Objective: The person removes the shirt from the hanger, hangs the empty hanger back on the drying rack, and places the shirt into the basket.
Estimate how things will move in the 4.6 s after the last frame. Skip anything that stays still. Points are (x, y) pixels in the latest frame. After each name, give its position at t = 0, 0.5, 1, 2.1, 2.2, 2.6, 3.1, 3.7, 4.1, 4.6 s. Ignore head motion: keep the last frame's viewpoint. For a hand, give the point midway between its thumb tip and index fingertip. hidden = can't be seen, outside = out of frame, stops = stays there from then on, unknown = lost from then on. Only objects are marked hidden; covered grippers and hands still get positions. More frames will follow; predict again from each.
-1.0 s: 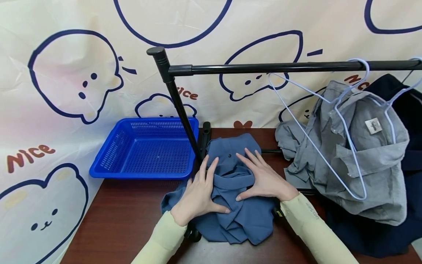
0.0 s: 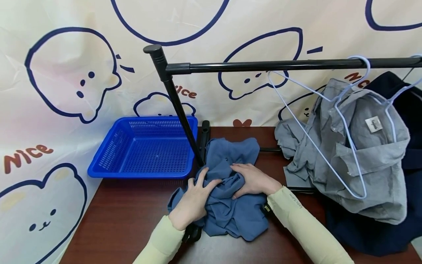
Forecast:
blue shirt: (226, 191) (227, 188) (224, 187) (214, 174) (205, 170) (173, 157) (129, 136) (138, 134) (148, 141) (151, 146)
left hand: (209, 194) (201, 188) (202, 182) (185, 172) (179, 169) (140, 155) (92, 137) (102, 126) (116, 132) (123, 138)
right hand: (227, 182) (224, 181) (217, 173) (214, 163) (210, 162) (181, 158) (144, 136) (146, 133) (155, 140) (159, 148)

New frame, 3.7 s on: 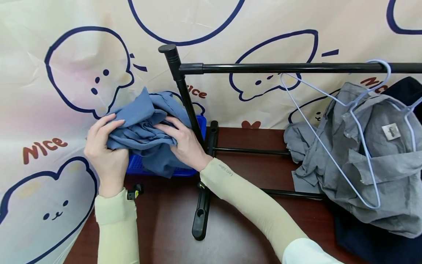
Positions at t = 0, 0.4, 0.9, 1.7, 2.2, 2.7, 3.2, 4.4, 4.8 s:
blue shirt: (149, 132) (158, 138) (160, 143) (163, 144) (164, 145) (151, 148) stops
left hand: (115, 123) (127, 129) (133, 135) (143, 149) (138, 141) (135, 120) (143, 100) (244, 76) (252, 73)
right hand: (156, 132) (164, 138) (167, 146) (168, 153) (167, 150) (165, 151) (174, 159) (210, 150) (220, 148)

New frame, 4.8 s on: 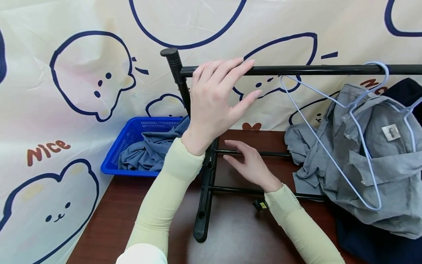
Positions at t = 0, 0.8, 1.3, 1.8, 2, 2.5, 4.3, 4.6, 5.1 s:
grey shirt: (366, 163) (366, 163) (366, 163) (366, 163) (366, 163) (366, 163) (366, 163) (360, 156) (357, 156)
left hand: (252, 76) (253, 67) (253, 67) unknown
right hand: (221, 149) (245, 147) (264, 147) (286, 146) (296, 145) (320, 144) unknown

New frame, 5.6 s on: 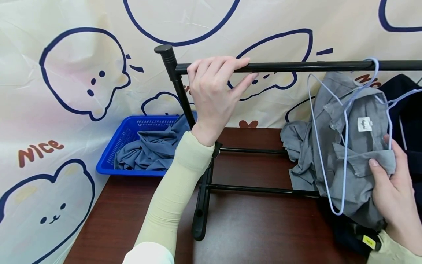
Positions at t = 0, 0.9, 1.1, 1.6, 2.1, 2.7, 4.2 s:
grey shirt: (348, 150) (352, 146) (353, 142) (350, 151) (331, 158) (312, 165) (266, 168)
light blue hanger: (388, 111) (402, 107) (413, 107) (406, 122) (371, 131) (330, 137) (271, 147)
right hand: (379, 149) (388, 149) (391, 149) (387, 164) (361, 166) (331, 163) (277, 164)

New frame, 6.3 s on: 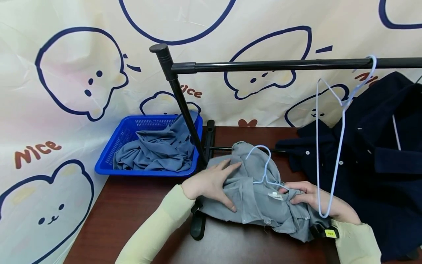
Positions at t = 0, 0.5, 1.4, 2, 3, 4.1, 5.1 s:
grey shirt: (256, 197) (259, 188) (238, 192) (236, 192) (239, 193) (236, 194) (234, 191)
light blue hanger: (265, 181) (263, 168) (246, 163) (238, 163) (233, 158) (226, 159) (216, 154)
left hand: (236, 183) (221, 179) (212, 169) (218, 167) (212, 163) (218, 161) (211, 156)
right hand: (279, 197) (276, 182) (260, 173) (255, 169) (278, 180) (269, 175) (282, 170)

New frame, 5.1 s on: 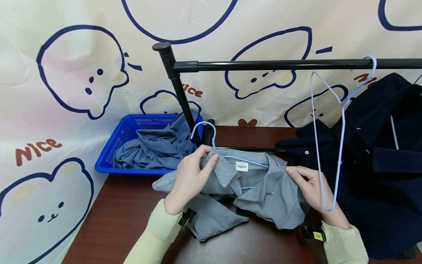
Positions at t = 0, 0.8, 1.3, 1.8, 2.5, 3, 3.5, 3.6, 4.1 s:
light blue hanger: (216, 153) (208, 150) (207, 151) (207, 150) (212, 153) (214, 153) (214, 153) (212, 153) (210, 151)
left hand: (212, 155) (208, 152) (208, 152) (207, 153) (205, 160) (206, 160) (205, 160) (204, 159) (208, 155)
right hand: (282, 169) (282, 166) (269, 173) unknown

